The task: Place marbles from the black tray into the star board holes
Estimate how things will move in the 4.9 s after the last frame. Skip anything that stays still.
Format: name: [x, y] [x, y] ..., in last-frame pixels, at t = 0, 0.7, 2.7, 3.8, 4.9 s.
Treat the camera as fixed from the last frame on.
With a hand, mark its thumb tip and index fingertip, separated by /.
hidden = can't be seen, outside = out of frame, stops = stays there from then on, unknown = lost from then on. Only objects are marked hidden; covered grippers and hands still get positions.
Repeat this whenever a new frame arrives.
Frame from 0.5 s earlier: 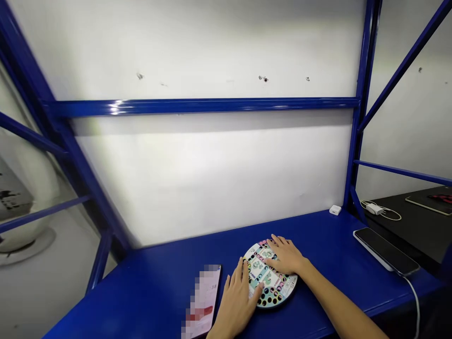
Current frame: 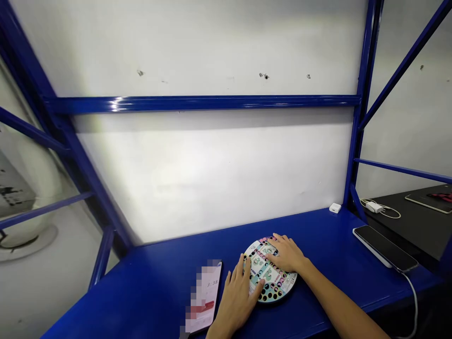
round black tray lid with printed game face: [270, 269] [271, 268] [310, 237] stops
left hand: [261, 279]/[251, 258] [263, 281]/[253, 257] [286, 244]/[293, 237] [262, 233]/[266, 236] [264, 235]/[267, 240]
right hand: [267, 255]/[268, 239] [271, 249]/[274, 238] [296, 244]/[295, 242] [267, 244]/[267, 246] [289, 223]/[293, 233]

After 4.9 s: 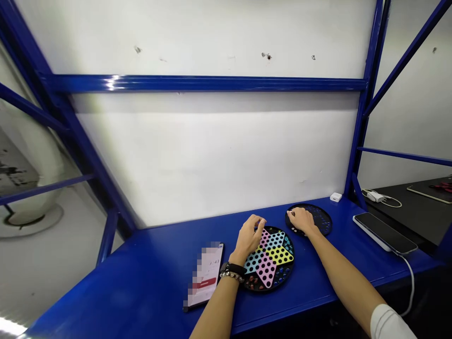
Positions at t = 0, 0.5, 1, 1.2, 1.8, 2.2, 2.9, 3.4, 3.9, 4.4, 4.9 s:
left hand: [264, 219]/[266, 224] [264, 219]/[266, 225] [264, 219]/[267, 226] [264, 219]/[267, 225] [276, 240]/[270, 231] [270, 233]/[265, 228] [268, 233]/[265, 229] stops
right hand: [289, 210]/[292, 220] [267, 230]/[269, 233] [271, 226]/[276, 235] [280, 212]/[284, 223] [284, 211]/[287, 216] [275, 226]/[278, 229] [278, 228]/[280, 235] [277, 230]/[282, 238] [294, 208]/[296, 219] [277, 228]/[280, 234] [275, 232]/[280, 239]

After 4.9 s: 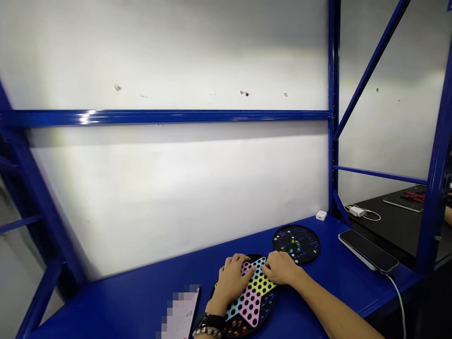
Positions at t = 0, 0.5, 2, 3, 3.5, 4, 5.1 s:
round Chinese checkers board with colorful star: [247, 293] [246, 294] [249, 294] [248, 291] [243, 282] stops
left hand: [252, 267]/[251, 263] [252, 266]/[251, 262] [254, 267]/[253, 263] [254, 264]/[251, 262] [241, 259]/[234, 261] stops
right hand: [262, 265]/[269, 273] [265, 269]/[267, 274] [271, 250]/[277, 259] [270, 245]/[274, 256] [262, 268]/[270, 271] [262, 266]/[269, 267] [265, 270]/[267, 276]

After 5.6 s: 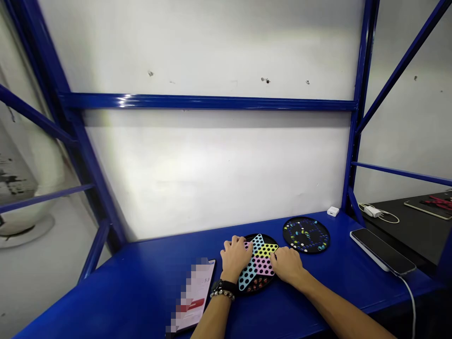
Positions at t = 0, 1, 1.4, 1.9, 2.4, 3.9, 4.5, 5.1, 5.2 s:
round Chinese checkers board with colorful star: [254, 263] [255, 261] [254, 262] [251, 260] [254, 261] [258, 251] [263, 248] stops
right hand: [273, 252]/[275, 261] [294, 228]/[296, 235] [269, 258]/[271, 261] [269, 257]/[270, 263] [269, 255]/[273, 265] [272, 249]/[274, 245] [283, 240]/[285, 242] [279, 243]/[282, 244] [279, 243]/[281, 243]

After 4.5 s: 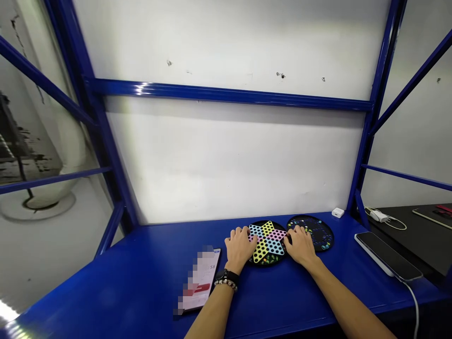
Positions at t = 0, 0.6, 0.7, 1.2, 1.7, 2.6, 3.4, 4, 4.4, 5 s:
right hand: [286, 236]/[287, 238] [282, 239]/[285, 240] [282, 238]/[284, 239] [283, 237]/[283, 240] [281, 237]/[282, 244] [292, 224]/[290, 234] [282, 241]/[283, 245] [285, 241]/[285, 251] [284, 241]/[284, 247] [282, 242]/[283, 253]

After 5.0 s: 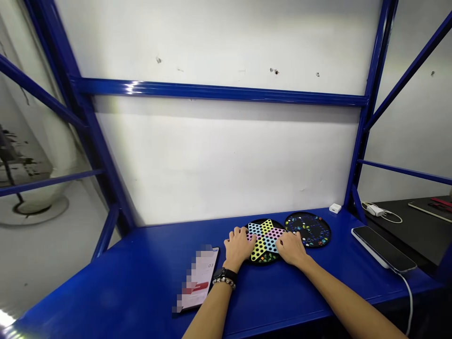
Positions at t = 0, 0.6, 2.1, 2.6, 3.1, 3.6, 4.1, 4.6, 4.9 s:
left hand: [253, 235]/[247, 232] [250, 232]/[248, 234] [241, 232]/[241, 237] [244, 236]/[242, 235] [244, 239]/[243, 244] [245, 234]/[242, 244] [237, 220]/[242, 238] [276, 229]/[276, 239] [255, 227]/[259, 229]
right hand: [280, 239]/[281, 249] [301, 220]/[303, 226] [260, 274]/[275, 266] [261, 272]/[275, 266] [261, 271]/[277, 265] [261, 271]/[277, 265] [260, 266]/[277, 262] [270, 221]/[268, 238] [277, 224]/[275, 231]

